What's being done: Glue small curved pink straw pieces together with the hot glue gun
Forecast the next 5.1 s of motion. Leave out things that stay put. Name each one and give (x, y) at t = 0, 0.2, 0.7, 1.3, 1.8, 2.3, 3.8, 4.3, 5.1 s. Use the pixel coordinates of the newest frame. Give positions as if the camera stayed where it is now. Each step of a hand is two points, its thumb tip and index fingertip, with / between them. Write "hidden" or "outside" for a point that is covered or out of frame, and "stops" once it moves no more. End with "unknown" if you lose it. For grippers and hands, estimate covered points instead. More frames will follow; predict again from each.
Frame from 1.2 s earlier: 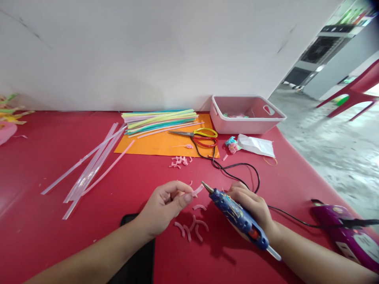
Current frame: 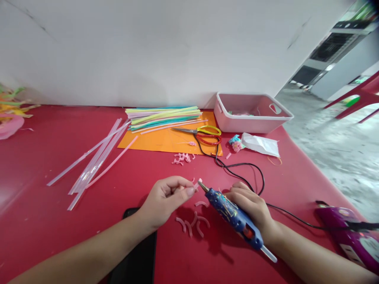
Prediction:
blue hot glue gun: (233, 215) (231, 217) (237, 211) (233, 209) (229, 218) (230, 218) (217, 197) stops
curved pink straw piece: (197, 185) (198, 184) (199, 184) (197, 183) (198, 183) (199, 184) (211, 207) (210, 218) (191, 175)
left hand: (199, 188)/(194, 192) (198, 190)/(194, 195) (198, 188)/(194, 193) (197, 186)/(194, 191) (196, 187)/(194, 192) (196, 188)/(194, 193) (212, 208)/(202, 212) (212, 216)/(202, 220) (192, 183)/(187, 188)
right hand: (233, 220)/(221, 207) (230, 222)/(219, 209) (229, 206)/(226, 204) (227, 207)/(221, 202) (228, 219)/(217, 208) (228, 219)/(216, 208) (230, 191)/(219, 196) (214, 219)/(217, 229) (236, 189)/(227, 177)

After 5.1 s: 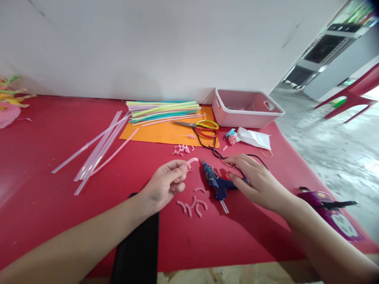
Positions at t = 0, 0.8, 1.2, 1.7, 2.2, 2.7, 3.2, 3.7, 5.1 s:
blue hot glue gun: (214, 181) (260, 174) (248, 172) (247, 168) (246, 170) (264, 192) (232, 193) stops
curved pink straw piece: (192, 161) (211, 187) (215, 198) (215, 193) (213, 192) (195, 164) (197, 169) stops
left hand: (193, 167)/(187, 173) (210, 185)/(201, 192) (214, 196)/(207, 203) (208, 199)/(210, 191) (206, 193)/(209, 191) (193, 168)/(194, 175) (197, 175)/(187, 180) (197, 176)/(188, 182) (193, 177)/(188, 184)
right hand: (232, 175)/(223, 166) (228, 181)/(229, 183) (225, 195)/(226, 190) (222, 187)/(225, 184) (220, 189)/(222, 187) (233, 194)/(235, 191) (225, 202)/(225, 197) (224, 199)/(228, 197) (223, 197)/(228, 196)

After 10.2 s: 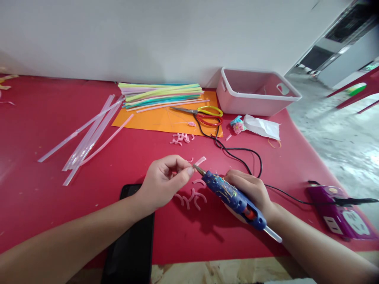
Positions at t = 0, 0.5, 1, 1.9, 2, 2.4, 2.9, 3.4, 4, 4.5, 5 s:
right hand: (224, 199)/(223, 195) (223, 195)/(223, 191) (224, 195)/(223, 189) (225, 195)/(224, 193) (225, 191)/(224, 190) (228, 194)/(225, 193) (225, 190)/(226, 191) (226, 190)/(227, 190) (224, 198)/(225, 197) (225, 191)/(223, 188) (224, 195)/(222, 192)

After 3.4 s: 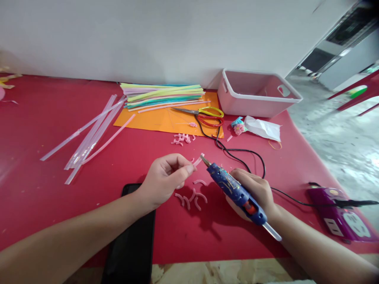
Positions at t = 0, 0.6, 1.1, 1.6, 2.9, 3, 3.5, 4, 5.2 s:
blue hot glue gun: (236, 192) (234, 198) (231, 193) (229, 196) (232, 194) (232, 193) (236, 195) (234, 192) (233, 192)

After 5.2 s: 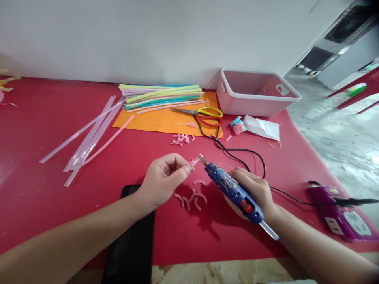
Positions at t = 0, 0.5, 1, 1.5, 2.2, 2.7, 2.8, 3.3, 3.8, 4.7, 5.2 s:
blue hot glue gun: (233, 192) (232, 191) (232, 192) (230, 194) (230, 197) (229, 199) (231, 201) (220, 168) (217, 173) stops
curved pink straw piece: (196, 161) (196, 160) (196, 161) (197, 160) (198, 160) (199, 161) (199, 161) (206, 173) (220, 197) stops
left hand: (193, 168)/(187, 173) (192, 167)/(187, 173) (191, 168)/(187, 173) (191, 169)/(185, 174) (192, 168)/(187, 175) (192, 170)/(187, 176) (192, 170)/(188, 176) (196, 180)/(194, 188) (206, 202)/(210, 200) (207, 205)/(212, 201) (209, 201)/(212, 201)
right hand: (225, 190)/(223, 187) (226, 190)/(224, 188) (225, 191)/(223, 187) (224, 191)/(222, 190) (225, 196)/(223, 194) (226, 200)/(221, 195) (227, 200)/(223, 196) (237, 178)/(225, 166) (236, 195)/(224, 185) (226, 213)/(213, 200) (230, 209)/(216, 196)

